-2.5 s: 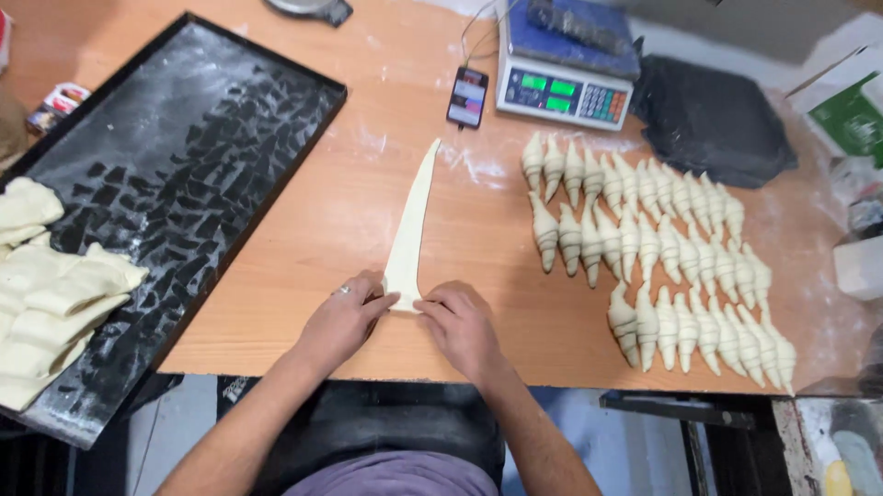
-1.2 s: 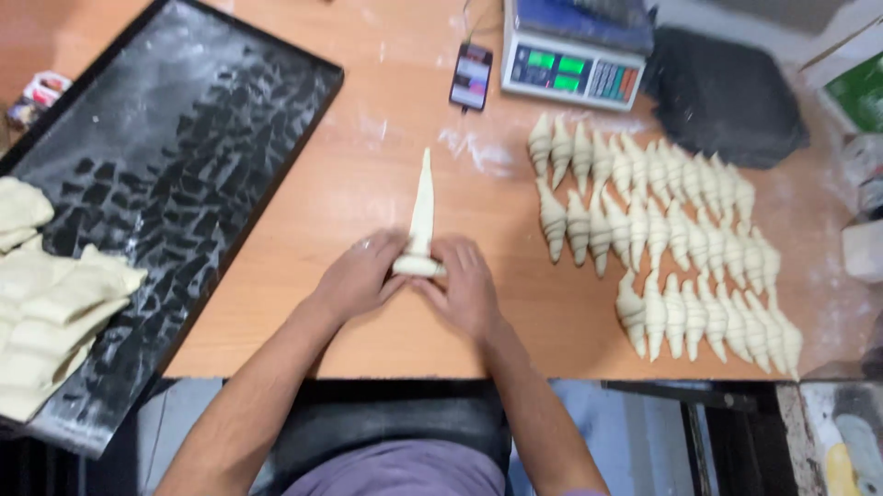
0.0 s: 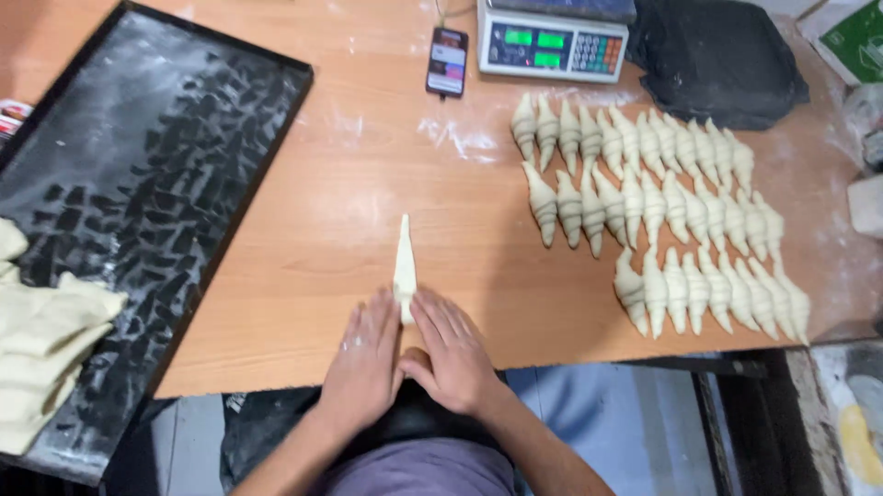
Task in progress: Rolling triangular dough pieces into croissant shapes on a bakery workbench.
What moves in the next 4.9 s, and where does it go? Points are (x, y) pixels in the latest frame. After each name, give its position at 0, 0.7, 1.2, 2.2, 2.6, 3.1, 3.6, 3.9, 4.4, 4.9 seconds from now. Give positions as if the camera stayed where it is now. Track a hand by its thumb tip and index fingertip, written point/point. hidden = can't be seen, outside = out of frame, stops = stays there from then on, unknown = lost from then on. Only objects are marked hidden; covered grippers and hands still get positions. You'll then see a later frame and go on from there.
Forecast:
croissant dough piece: (404, 282) (409, 313) (408, 285) (432, 245) (505, 302) (603, 269) hidden hidden hidden (614, 304)
croissant dough piece: (72, 311) (72, 311) (72, 311) (72, 311) (72, 311) (72, 311) (72, 311) (77, 301) (178, 232) (347, 297)
left hand: (410, 355)/(398, 304) (391, 352)/(387, 309) (403, 296)/(398, 266) (423, 255)/(422, 220) (471, 290)/(452, 253) (287, 303)/(276, 292) (286, 313)/(288, 301) (285, 316)/(280, 297) (211, 282)/(241, 262) (315, 305)/(345, 290)
right hand: (404, 353)/(417, 299) (420, 359)/(426, 310) (417, 298)/(423, 265) (488, 323)/(497, 325) (496, 284)/(486, 271) (583, 287)/(621, 262) (10, 376)/outside (12, 329)/(51, 282) (145, 229)/(149, 175) (325, 338)/(318, 319)

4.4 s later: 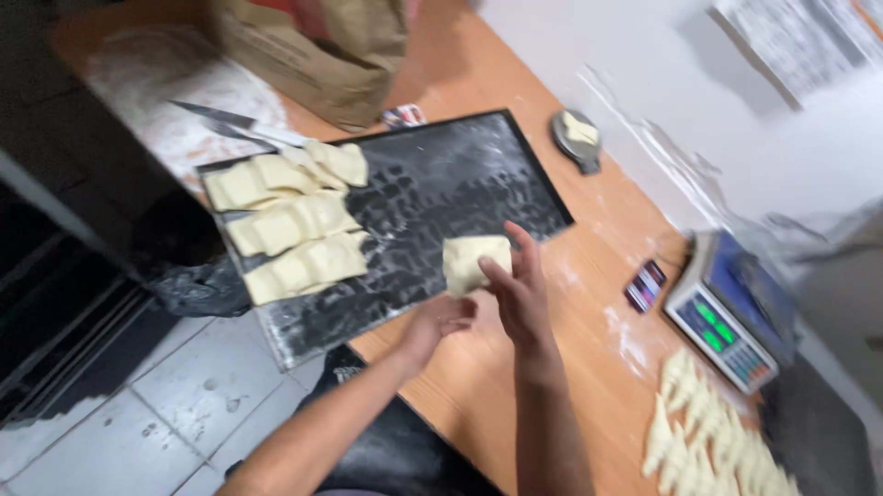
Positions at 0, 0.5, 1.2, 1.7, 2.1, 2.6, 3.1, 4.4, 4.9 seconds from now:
croissant dough piece: (473, 263) (515, 387) (512, 387) (558, 411) (533, 420) (521, 363) (615, 449) (542, 384) (547, 383)
left hand: (449, 301)/(470, 303) (497, 374)/(518, 381) (516, 373)/(520, 373) (615, 434)/(612, 411) (595, 372)/(553, 367) (540, 299)/(514, 293) (633, 474)/(654, 443) (492, 454)/(520, 416) (529, 429)/(540, 409)
right hand: (489, 259)/(504, 230) (520, 413)/(531, 398) (583, 408)/(580, 391) (559, 432)/(541, 417) (558, 451)/(551, 453) (623, 481)/(608, 483) (629, 468)/(648, 451) (538, 465)/(563, 434) (546, 438)/(559, 423)

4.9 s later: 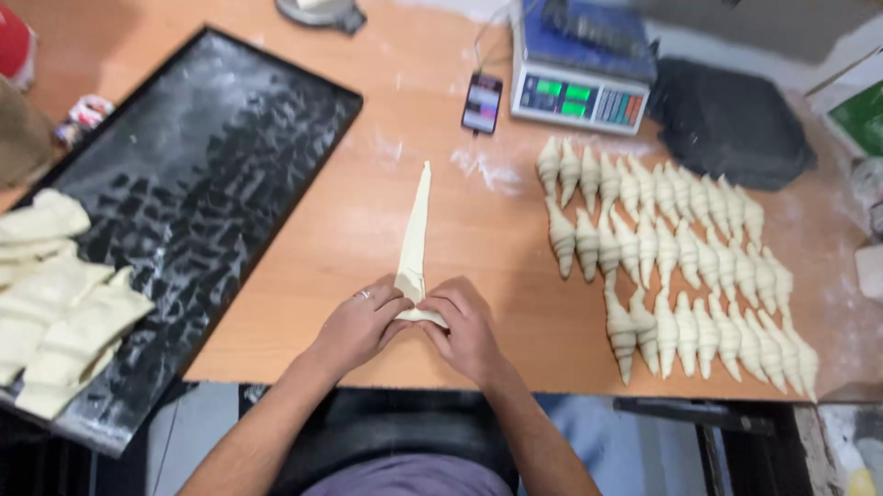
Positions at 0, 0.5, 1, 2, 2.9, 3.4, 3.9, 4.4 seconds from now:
croissant dough piece: (413, 276) (414, 284) (410, 323) (413, 286) (415, 301) (407, 340) (441, 268) (504, 224)
left hand: (405, 332)/(408, 307) (408, 323)/(395, 264) (382, 367)/(391, 324) (407, 314)/(398, 256) (409, 320)/(402, 276) (438, 401)/(444, 360) (457, 283)/(444, 255) (441, 257)/(433, 219)
right hand: (422, 329)/(424, 309) (405, 318)/(435, 266) (429, 369)/(433, 327) (407, 311)/(433, 260) (415, 330)/(426, 287) (420, 293)/(447, 283) (492, 327)/(501, 334) (485, 221)/(490, 221)

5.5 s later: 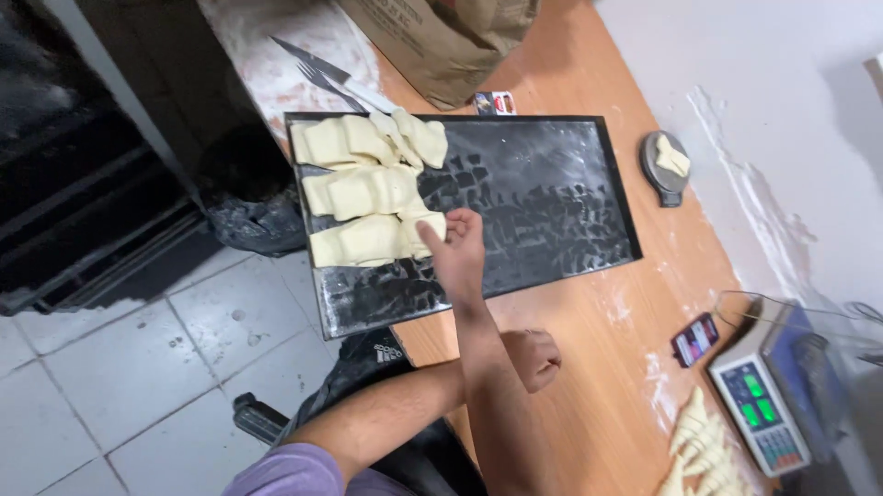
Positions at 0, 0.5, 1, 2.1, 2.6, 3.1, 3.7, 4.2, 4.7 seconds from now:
croissant dough piece: (424, 231) (562, 360) (568, 426) (611, 465) (605, 480) (599, 412) outside outside (768, 494)
left hand: (552, 370)/(552, 368) (520, 315)/(568, 343) (554, 401)/(564, 412) (661, 491)/(628, 451) (683, 472)/(641, 444) (680, 346)/(626, 336) outside outside outside
right hand: (424, 223)/(446, 211) (578, 374)/(599, 356) (581, 436)/(590, 429) (578, 459)/(564, 453) (593, 488)/(571, 480) outside outside outside outside

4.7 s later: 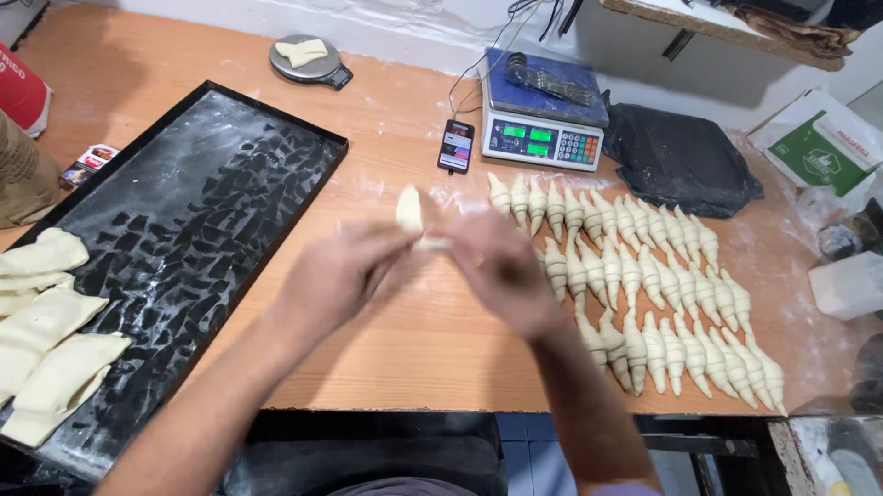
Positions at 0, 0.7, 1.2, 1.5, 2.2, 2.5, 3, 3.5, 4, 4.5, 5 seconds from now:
croissant dough piece: (417, 227) (394, 287) (392, 316) (398, 295) (390, 304) (393, 336) (393, 302) (392, 324) (398, 323) (396, 319) (385, 351)
left hand: (406, 256)/(416, 235) (391, 324)/(378, 273) (388, 398)/(384, 349) (390, 319)/(387, 272) (384, 327)/(374, 278) (383, 347)/(381, 320) (389, 317)/(378, 270) (386, 375)/(381, 324) (389, 338)/(389, 309) (393, 337)/(382, 286) (391, 397)/(400, 360)
right hand: (433, 248)/(427, 235) (388, 320)/(410, 275) (392, 393)/(397, 345) (388, 317)/(407, 273) (380, 322)/(400, 273) (398, 359)/(401, 332) (386, 309)/(413, 261) (393, 378)/(404, 326) (402, 335)/(406, 308) (388, 335)/(401, 290) (392, 327)/(415, 315)

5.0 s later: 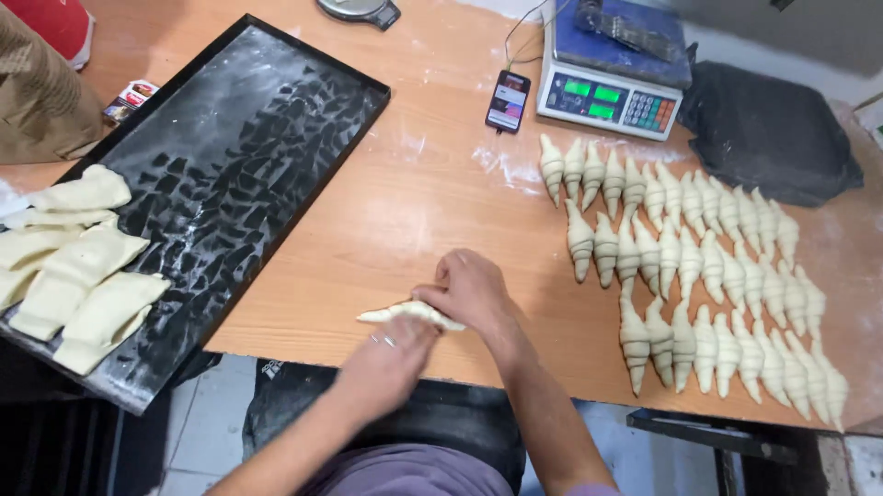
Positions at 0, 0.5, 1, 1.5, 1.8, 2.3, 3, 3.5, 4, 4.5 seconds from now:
croissant dough piece: (410, 313) (440, 261) (521, 292) (561, 228) (560, 237) stops
croissant dough piece: (102, 251) (102, 251) (102, 251) (102, 251) (102, 251) (99, 266) (337, 259) (414, 299) (427, 288) (442, 300)
left hand: (412, 361)/(424, 326) (480, 219)/(452, 209) (503, 279)/(501, 268) (317, 275)/(314, 267) (307, 273)/(304, 272) (296, 299)/(287, 281) (230, 255)/(314, 225) (377, 283)/(406, 274) (373, 276)/(398, 277) (457, 308)/(450, 278)
right hand: (419, 291)/(444, 281) (502, 310)/(522, 326) (520, 275)/(506, 264) (531, 240)/(576, 230) (401, 220)/(427, 185) (46, 299)/(63, 263) (327, 235)/(321, 204) (426, 288)/(416, 275) (527, 289)/(518, 276) (436, 308)/(425, 300)

